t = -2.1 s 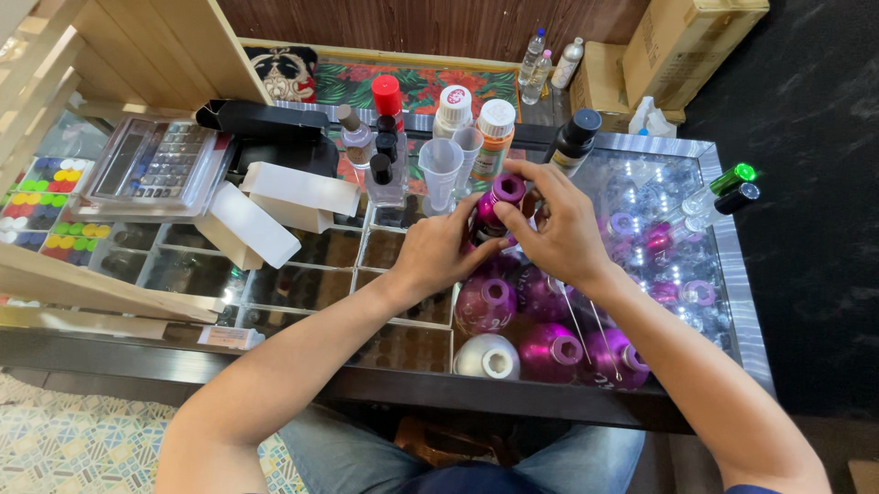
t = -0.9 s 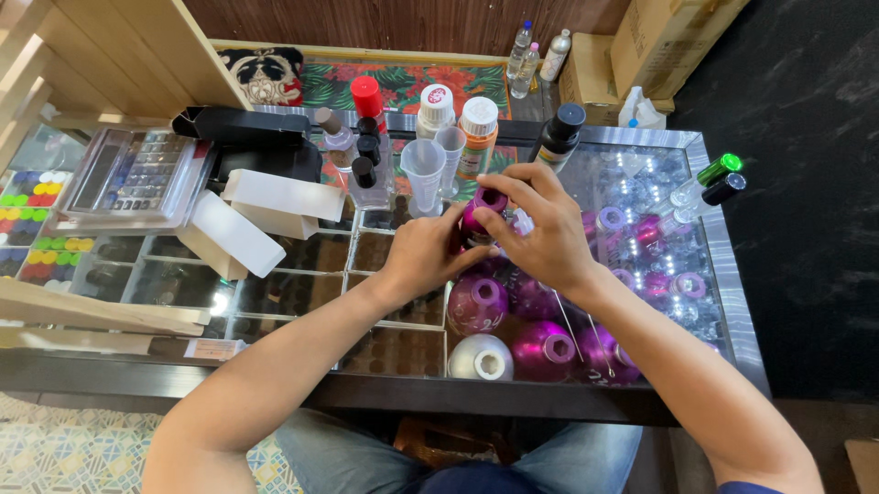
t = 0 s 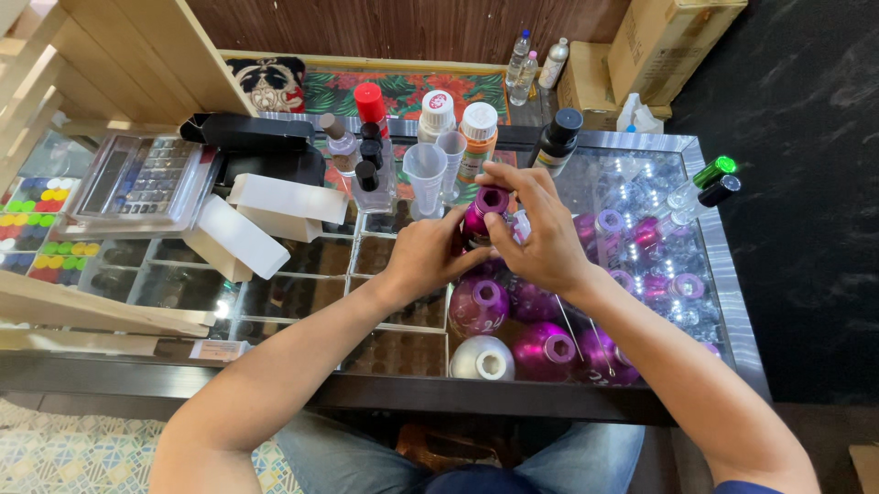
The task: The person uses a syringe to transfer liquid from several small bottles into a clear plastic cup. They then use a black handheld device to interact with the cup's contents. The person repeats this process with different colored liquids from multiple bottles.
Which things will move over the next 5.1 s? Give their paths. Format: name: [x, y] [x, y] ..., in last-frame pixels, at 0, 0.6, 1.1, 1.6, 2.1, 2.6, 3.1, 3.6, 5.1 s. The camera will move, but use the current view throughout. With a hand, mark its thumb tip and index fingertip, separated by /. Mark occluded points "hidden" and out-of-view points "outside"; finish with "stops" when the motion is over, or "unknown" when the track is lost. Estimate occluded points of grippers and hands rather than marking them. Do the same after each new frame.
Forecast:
purple bottle cap: [492, 200] [526, 175] [515, 196] [507, 195] stops
clear syringe with long needle: [523, 229] [523, 229] [523, 229] [523, 229] [539, 248] [612, 150] [627, 135] [626, 140] [598, 174]
left hand: [490, 253]/[472, 210] [493, 252]/[473, 211] [495, 252]/[476, 212] [493, 253]/[475, 211] [495, 254]/[474, 204] [496, 257]/[482, 200] [497, 257]/[484, 205] [496, 262]/[487, 207] [498, 267]/[494, 209]
right hand: [490, 212]/[488, 165] [537, 180]/[518, 154] [510, 197]/[516, 189] [522, 224]/[527, 210] [515, 238]/[519, 215] [617, 133]/[621, 111] [637, 123]/[646, 108] [636, 131]/[630, 104] [624, 149]/[574, 163]

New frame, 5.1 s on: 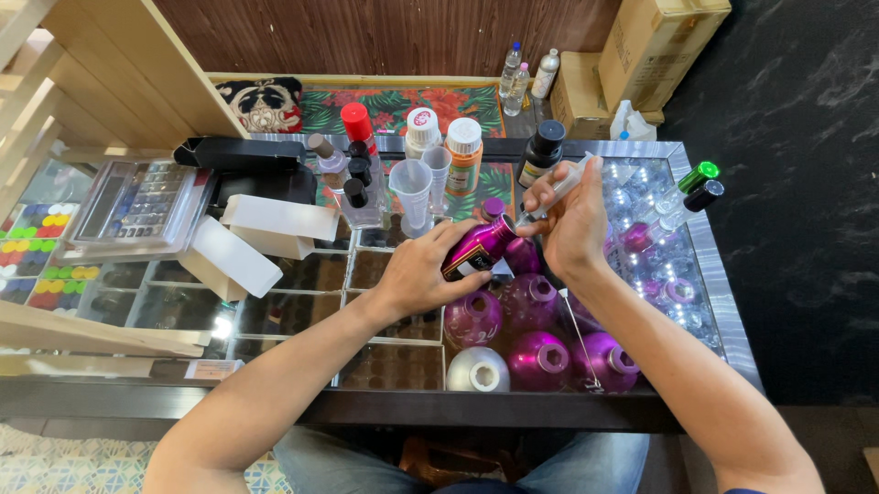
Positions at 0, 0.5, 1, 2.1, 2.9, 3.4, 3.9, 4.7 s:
purple metal bottle: [477, 248] [476, 248] [477, 248] [475, 240] [489, 232] stops
clear syringe with long needle: [560, 189] [563, 189] [564, 188] [587, 148] [603, 154] stops
small clear measuring cup: [438, 177] [438, 177] [438, 177] [438, 177] [438, 177] [438, 177] [438, 177] [444, 201]
large clear measuring cup: [412, 193] [412, 193] [412, 193] [412, 193] [412, 193] [408, 189] [398, 172] [398, 172]
left hand: [487, 279]/[481, 222] [489, 279]/[482, 222] [489, 277]/[481, 222] [485, 271]/[471, 218] [477, 261]/[480, 203] [436, 242]/[432, 237] [442, 236]/[445, 213] [456, 236]/[431, 211]
right hand: [605, 159]/[557, 174] [609, 161]/[556, 179] [611, 160]/[555, 179] [582, 154]/[586, 131] [610, 148]/[615, 133] [612, 148]/[618, 132] [616, 146]/[617, 133] [626, 138]/[619, 133]

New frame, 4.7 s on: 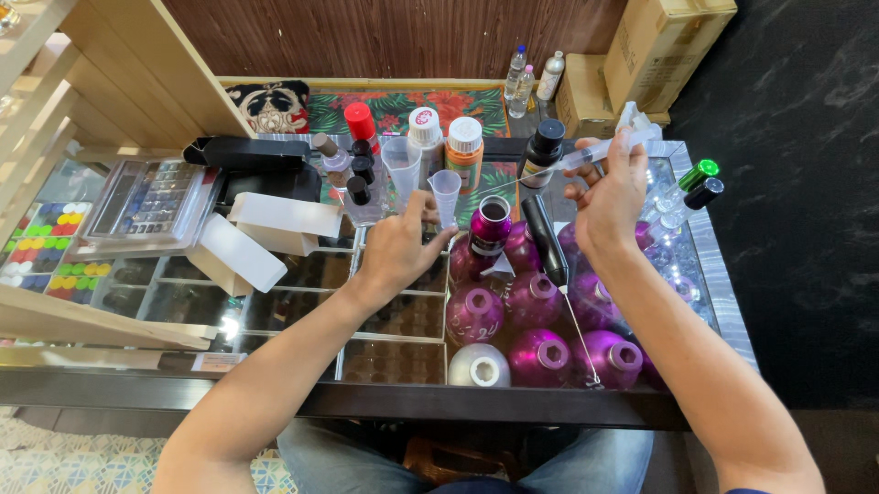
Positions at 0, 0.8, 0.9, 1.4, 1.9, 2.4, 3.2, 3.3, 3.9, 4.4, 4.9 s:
left hand: [457, 233]/[433, 208] [452, 227]/[449, 198] stops
right hand: [625, 136]/[619, 131] [611, 139]/[650, 122] [612, 139]/[649, 122] [615, 141]/[643, 126] [619, 142]/[638, 127] stops

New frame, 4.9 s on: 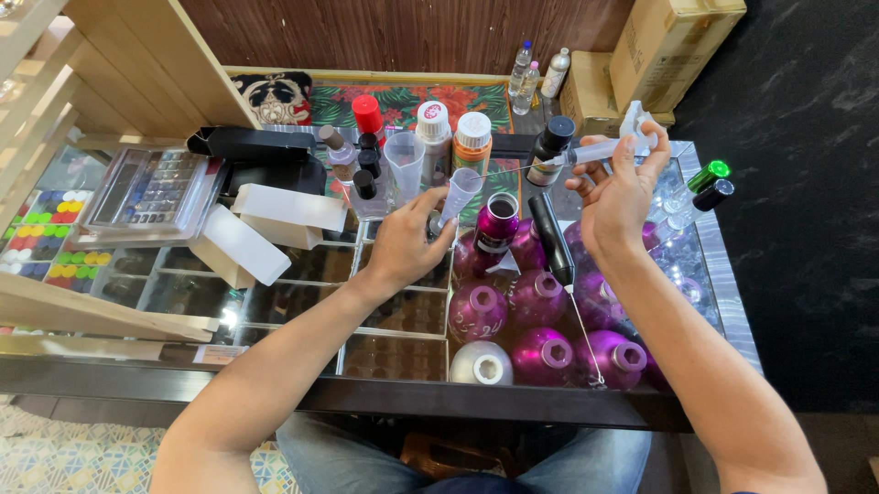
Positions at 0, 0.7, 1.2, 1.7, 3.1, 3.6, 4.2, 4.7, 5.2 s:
purple bottle cap: hidden hidden hidden hidden hidden hidden [533, 175] [505, 202] [499, 216]
clear syringe with long needle: [595, 151] [597, 151] [597, 151] [598, 150] [566, 202] [584, 212] stops
left hand: [455, 223]/[454, 195] [455, 222]/[452, 196] [453, 222]/[452, 196] [455, 222]/[454, 194] [448, 230]/[434, 229] [470, 237]/[457, 230] [487, 259]/[478, 206] [488, 269]/[484, 202] [492, 271]/[489, 216]
right hand: [636, 139]/[647, 126] [637, 140]/[647, 126] [637, 140]/[646, 125] [637, 139]/[645, 126] [561, 207]/[557, 185] [539, 199]/[522, 178] [533, 185]/[522, 153] [503, 222]/[503, 196] [503, 226]/[499, 214]

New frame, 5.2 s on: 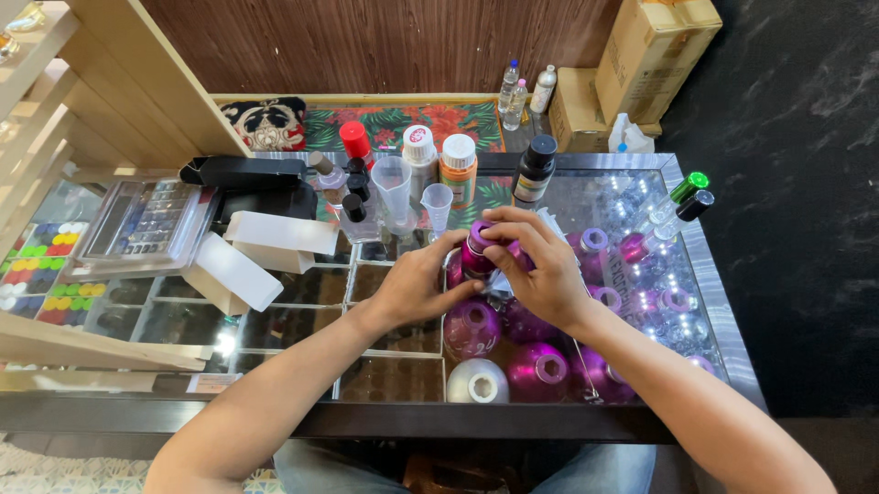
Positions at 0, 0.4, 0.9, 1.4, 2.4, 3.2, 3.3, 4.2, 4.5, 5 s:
purple metal bottle: [477, 258] [475, 264] [473, 264] [475, 265] [475, 267] [476, 268] [476, 269] [476, 263] [490, 221] [488, 176]
purple bottle cap: [483, 235] [484, 240] [481, 242] [481, 242] [483, 246] [483, 246] [483, 247] [481, 240] [496, 198] [496, 149]
left hand: [481, 288]/[476, 234] [479, 291]/[478, 239] [480, 289]/[483, 231] [481, 290]/[483, 234] [481, 294]/[483, 238] [481, 295]/[483, 238] [481, 295]/[483, 238] [440, 255]/[424, 240] stops
right hand: [488, 244]/[484, 232] [482, 254]/[479, 239] [489, 253]/[488, 235] [490, 250]/[481, 245] [484, 256]/[480, 244] [487, 254]/[483, 249] [480, 255]/[483, 247] [471, 279]/[483, 241] [483, 239]/[498, 199] [489, 196]/[498, 149]

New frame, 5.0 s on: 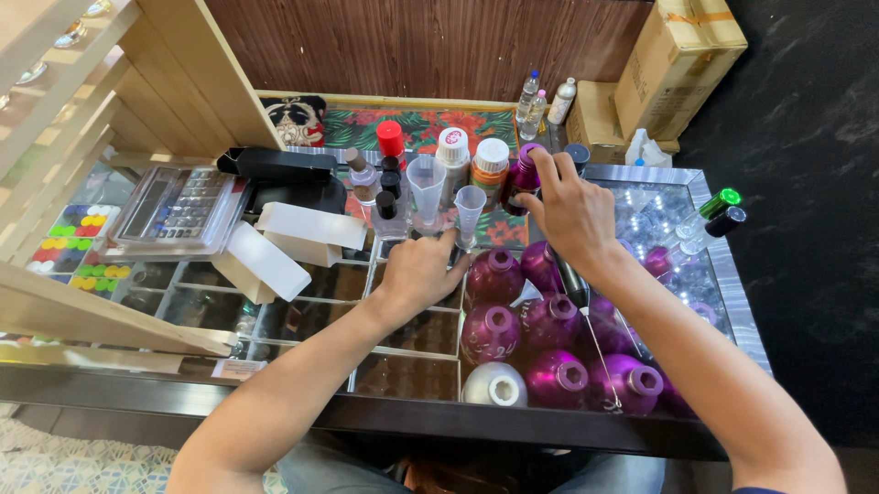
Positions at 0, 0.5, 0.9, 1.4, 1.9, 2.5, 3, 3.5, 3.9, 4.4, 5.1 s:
small clear measuring cup: [468, 213] [498, 228] [524, 237] [527, 234] [537, 231] [573, 203] [571, 201] stops
large clear measuring cup: [426, 189] [426, 189] [426, 189] [448, 199] [465, 213] [486, 227] [494, 237] [496, 240] stops
left hand: [468, 262]/[456, 238] [481, 273]/[479, 243] [466, 233]/[463, 209] [449, 212]/[463, 189] [473, 229]/[445, 181] [488, 253]/[485, 212] [498, 261]/[493, 218] [501, 260]/[499, 223] stops
right hand: [520, 201]/[534, 156] [490, 260]/[515, 200] [515, 253]/[528, 219] [516, 249]/[527, 218] [519, 250]/[531, 213] [564, 217]/[570, 182] [573, 212]/[572, 179] [570, 213]/[565, 186] stops

